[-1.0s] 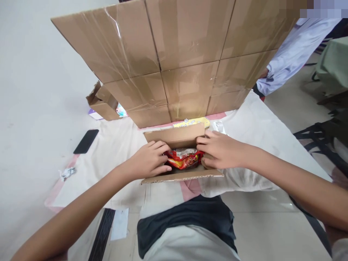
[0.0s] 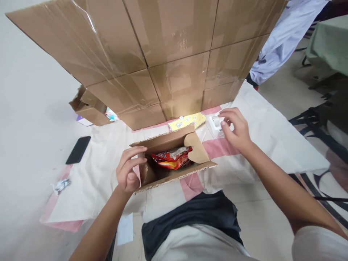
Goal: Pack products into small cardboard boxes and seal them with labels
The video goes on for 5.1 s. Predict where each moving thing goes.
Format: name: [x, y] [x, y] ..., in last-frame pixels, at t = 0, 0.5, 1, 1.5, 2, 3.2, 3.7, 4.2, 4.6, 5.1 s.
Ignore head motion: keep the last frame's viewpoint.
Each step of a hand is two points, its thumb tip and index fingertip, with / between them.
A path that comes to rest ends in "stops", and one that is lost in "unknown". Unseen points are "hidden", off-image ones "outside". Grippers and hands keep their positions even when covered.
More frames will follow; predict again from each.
small cardboard box with scribbled top: [170, 158] [170, 157] [168, 158] [168, 158] [168, 158] [168, 158] [168, 158] [167, 157] [162, 158] [159, 156]
strip of clear tape: hidden hidden hidden hidden hidden [222, 136] [226, 136] [200, 154] [186, 146] [167, 152]
left hand: [130, 176]/[144, 165] [150, 168]/[143, 148] [209, 227]/[223, 225] [226, 138]/[213, 123] [220, 136]/[214, 121] [217, 138]/[213, 122] [221, 140]/[216, 123] [154, 159]/[146, 142] [161, 173]/[159, 157] [172, 169]/[167, 159]
right hand: [221, 125]/[215, 119] [223, 125]/[222, 129] [219, 129]/[222, 128] [216, 125]/[222, 127] [221, 132]/[227, 135] [222, 137]/[224, 141] [226, 137]/[227, 142] [204, 151]/[203, 152] [188, 145]/[185, 143] [168, 154]/[160, 136]

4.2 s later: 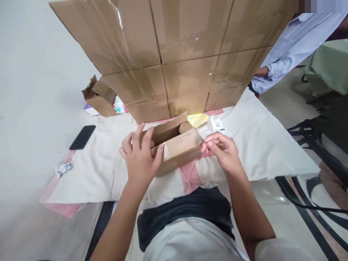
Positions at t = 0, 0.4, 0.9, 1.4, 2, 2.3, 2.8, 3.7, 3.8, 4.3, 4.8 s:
small cardboard box with scribbled top: [173, 145] [167, 147] [164, 145] [165, 145] [166, 144] [166, 144] [168, 142] [168, 143] [168, 143] [158, 145] [159, 143]
strip of clear tape: [203, 144] [191, 137] [173, 142] [171, 142] [171, 141] [171, 142] [169, 145] [165, 140] [165, 140] hidden hidden
left hand: [160, 146]/[155, 130] [164, 161]/[164, 147] [175, 158]/[171, 148] [173, 159]/[171, 156] [179, 162]/[172, 152] [179, 161]/[171, 149] [177, 160]/[170, 153] [167, 161]/[168, 146] [166, 161]/[167, 146] [159, 160]/[159, 142] [158, 159]/[159, 139]
right hand: [207, 141]/[206, 143] [193, 136]/[190, 135] [173, 142]/[167, 127] [172, 144]/[164, 132] [171, 145]/[168, 126] [174, 144]/[169, 127] [179, 150]/[171, 147] [191, 142]/[193, 119] [189, 144]/[191, 121] [195, 122]/[191, 120] [195, 117]/[191, 117]

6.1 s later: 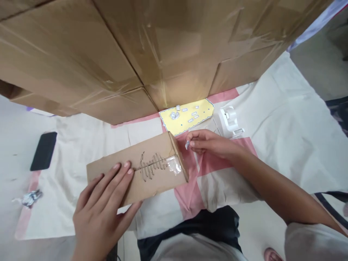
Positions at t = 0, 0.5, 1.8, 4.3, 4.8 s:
small white label: [188, 144] [187, 155] [183, 152] hidden hidden
left hand: [135, 191]/[131, 170] [133, 191]/[132, 170] [131, 190]/[132, 170] [133, 184]/[130, 171] [44, 164]/[43, 156]
right hand: [187, 144]/[190, 146] [183, 156]/[187, 157] [187, 159]/[177, 156] unknown

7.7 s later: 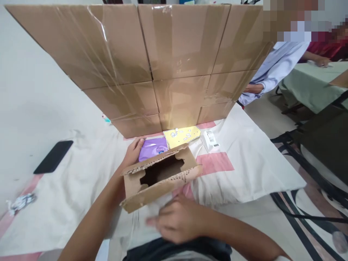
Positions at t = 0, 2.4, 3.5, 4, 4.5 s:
small cardboard box with tape remnants: [160, 176] [170, 172] [161, 167] [165, 174] [157, 173]
right hand: [158, 233]/[149, 228] [175, 134]/[176, 137] [167, 137]/[170, 141] [165, 138]/[167, 140] [163, 138]/[166, 141]

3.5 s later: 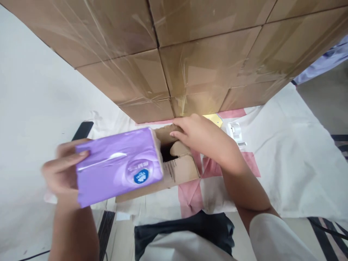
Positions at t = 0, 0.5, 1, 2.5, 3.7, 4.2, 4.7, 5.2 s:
small cardboard box with tape remnants: [169, 163] [172, 171] [163, 169] [154, 186] [157, 169] [158, 162] [158, 157] [157, 157]
right hand: [176, 133]/[180, 137] [174, 133]/[176, 135] [171, 133]/[175, 136] [163, 141]/[168, 142] [187, 154]/[175, 152] [231, 157]/[222, 149] [243, 138]/[238, 143] [238, 135]/[242, 144]

